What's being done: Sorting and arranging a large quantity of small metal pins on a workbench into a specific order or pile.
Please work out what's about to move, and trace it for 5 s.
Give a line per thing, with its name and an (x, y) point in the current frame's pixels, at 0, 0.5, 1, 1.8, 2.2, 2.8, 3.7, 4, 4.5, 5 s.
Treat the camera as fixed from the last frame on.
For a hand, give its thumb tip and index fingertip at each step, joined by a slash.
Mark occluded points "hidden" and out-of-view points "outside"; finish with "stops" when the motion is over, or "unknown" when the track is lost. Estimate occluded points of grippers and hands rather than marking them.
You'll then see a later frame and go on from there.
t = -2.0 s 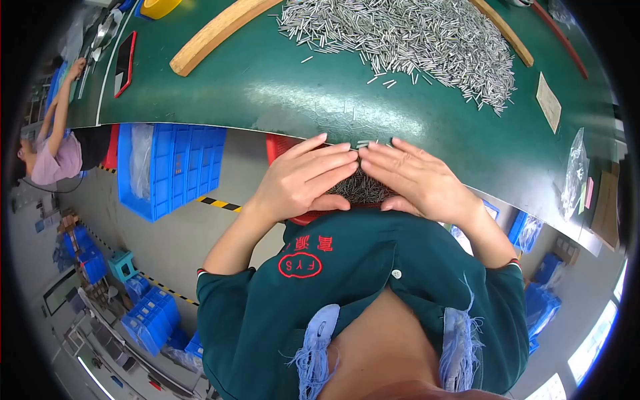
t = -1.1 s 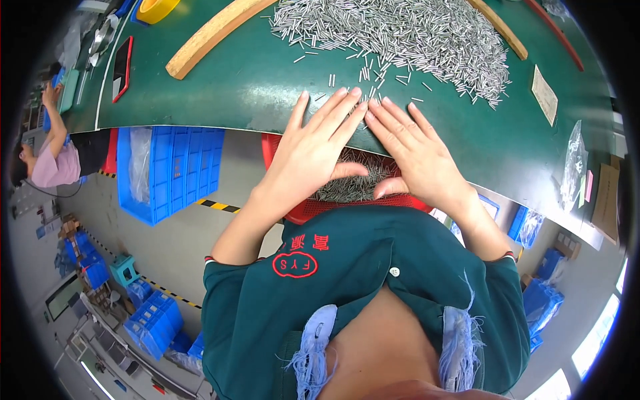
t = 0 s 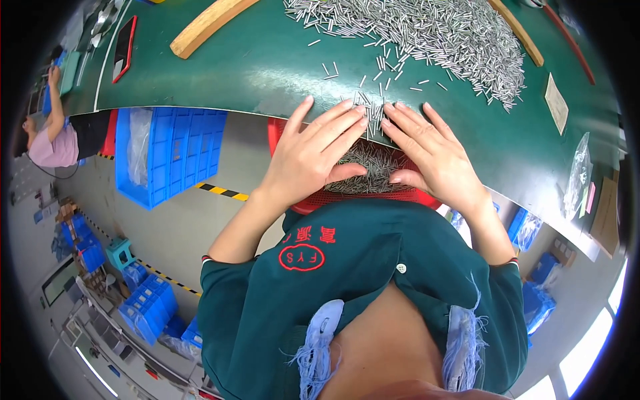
bunch of small metal pins: (372, 114) (375, 137) hidden hidden hidden hidden hidden hidden hidden hidden
bunch of small metal pins: (385, 68) (385, 68) (385, 68) (375, 118) (373, 137) hidden hidden hidden hidden hidden
bunch of small metal pins: hidden hidden hidden hidden hidden hidden hidden hidden (383, 85) (387, 100)
left hand: (363, 170)/(363, 124) (366, 183)/(370, 122) (365, 147)/(352, 67) (349, 184)/(350, 109) (360, 187)/(370, 134) (348, 88)/(353, 63) (273, 103)/(233, 45) (362, 102)/(341, 35) (373, 170)/(379, 88) (358, 189)/(361, 124)
right hand: (392, 184)/(384, 128) (388, 179)/(379, 121) (403, 147)/(417, 81) (400, 199)/(399, 117) (391, 192)/(380, 133) (410, 150)/(404, 124) (404, 157)/(400, 116) (395, 137)/(417, 61) (386, 179)/(387, 91) (403, 208)/(400, 134)

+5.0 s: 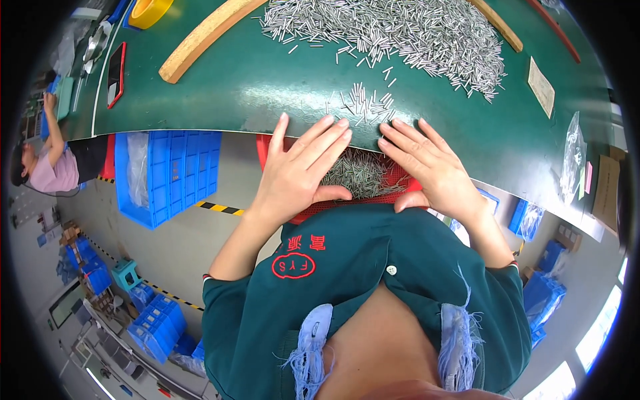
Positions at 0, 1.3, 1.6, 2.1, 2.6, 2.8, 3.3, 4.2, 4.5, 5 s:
bunch of small metal pins: hidden hidden (382, 50) (359, 106) (353, 108) (353, 108) (366, 112) (360, 130) (362, 138) hidden
left hand: (348, 195)/(344, 132) (343, 154)/(342, 115) (377, 86)/(373, 44) (354, 167)/(355, 107) (341, 178)/(336, 131) (361, 185)/(363, 141) (364, 183)/(369, 137) (363, 168)/(358, 106) (356, 181)/(356, 126) (362, 177)/(360, 104)
right hand: (394, 209)/(383, 137) (388, 185)/(368, 134) (378, 111)/(392, 40) (376, 190)/(365, 105) (398, 197)/(395, 137) (393, 193)/(382, 143) (389, 190)/(388, 125) (379, 187)/(370, 107) (377, 189)/(366, 120) (398, 145)/(405, 83)

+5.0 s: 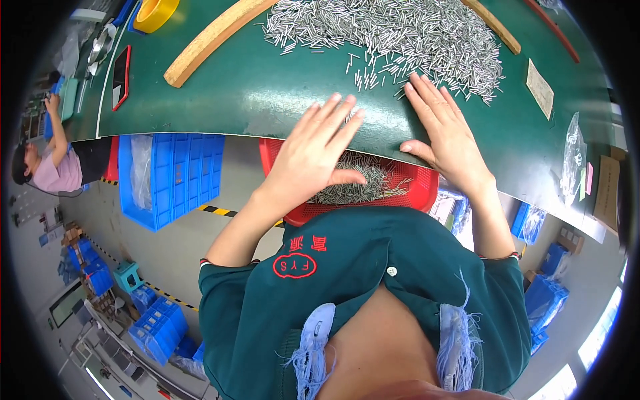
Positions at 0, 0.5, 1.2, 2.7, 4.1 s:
bunch of small metal pins: (372, 76) (382, 92) (377, 124) hidden hidden
left hand: (362, 181)/(360, 108) (382, 149)/(377, 77) (377, 163)/(366, 88) (340, 73)/(344, 56) (336, 52)/(344, 44)
right hand: (397, 149)/(404, 88) (387, 160)/(388, 80) (385, 167)/(380, 81) (401, 126)/(395, 102) (396, 122)/(393, 107)

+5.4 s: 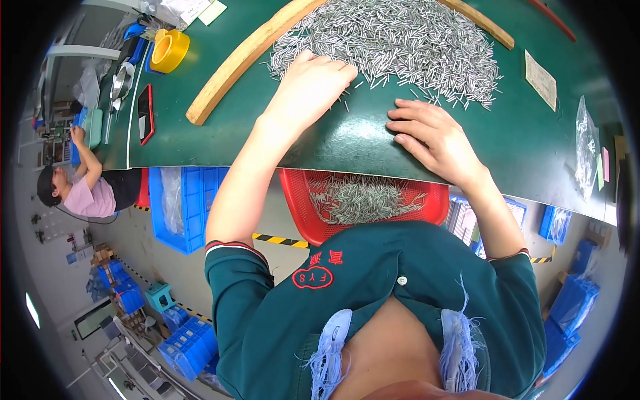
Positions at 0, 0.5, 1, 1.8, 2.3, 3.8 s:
left hand: (344, 82)/(343, 78) (272, 86)/(268, 87) (182, 124)/(182, 123) (349, 101)/(362, 86) (324, 94)/(323, 77) (375, 182)/(349, 108)

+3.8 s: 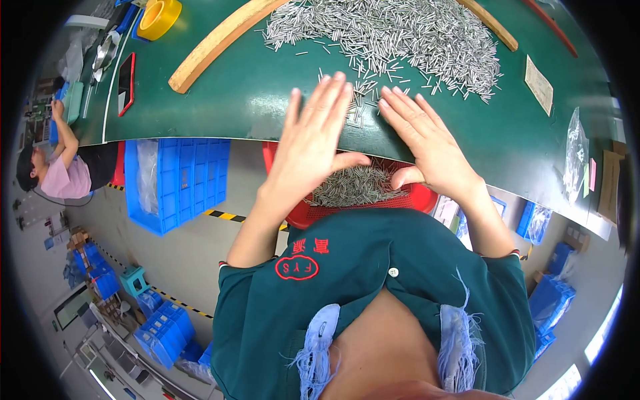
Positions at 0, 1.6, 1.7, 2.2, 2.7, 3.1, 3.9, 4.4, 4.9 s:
bunch of small metal pins: (357, 100) (364, 112) (366, 116) (362, 121) (371, 136) hidden hidden hidden hidden
bunch of small metal pins: hidden hidden hidden hidden hidden hidden hidden (393, 67) (385, 82)
left hand: (366, 164)/(346, 84) (366, 140)/(357, 85) (357, 141)/(354, 93) (357, 159)/(351, 101) (366, 173)/(365, 110) (343, 135)/(352, 111) (227, 102)/(219, 83) (317, 88)/(323, 62) (338, 87)/(361, 66)
right hand: (386, 193)/(382, 101) (370, 154)/(369, 81) (381, 162)/(378, 89) (375, 172)/(369, 89) (383, 192)/(377, 106) (394, 178)/(377, 139) (429, 113)/(422, 90) (376, 122)/(383, 58) (386, 156)/(394, 83)

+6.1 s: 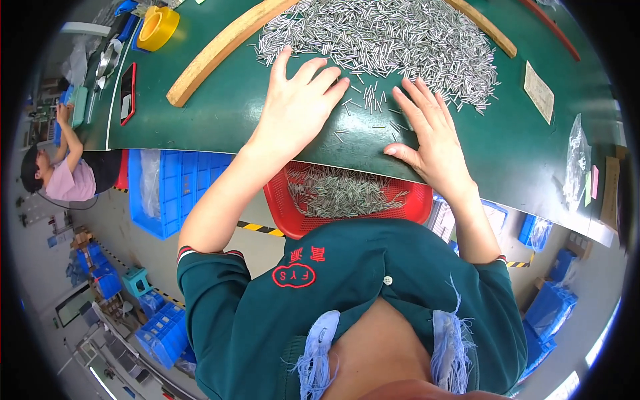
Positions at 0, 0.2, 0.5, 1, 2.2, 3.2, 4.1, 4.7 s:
left hand: (321, 98)/(344, 80) (309, 113)/(335, 94) (236, 119)/(253, 97) (213, 123)/(199, 109) (270, 62)/(265, 58) (169, 96)/(166, 82) (259, 102)/(224, 76) (362, 112)/(336, 58)
right hand: (381, 151)/(395, 91) (382, 150)/(396, 91) (381, 147)/(394, 89) (386, 145)/(395, 91) (385, 141)/(394, 92) (386, 138)/(395, 91) (386, 139)/(395, 90) (373, 158)/(399, 80)

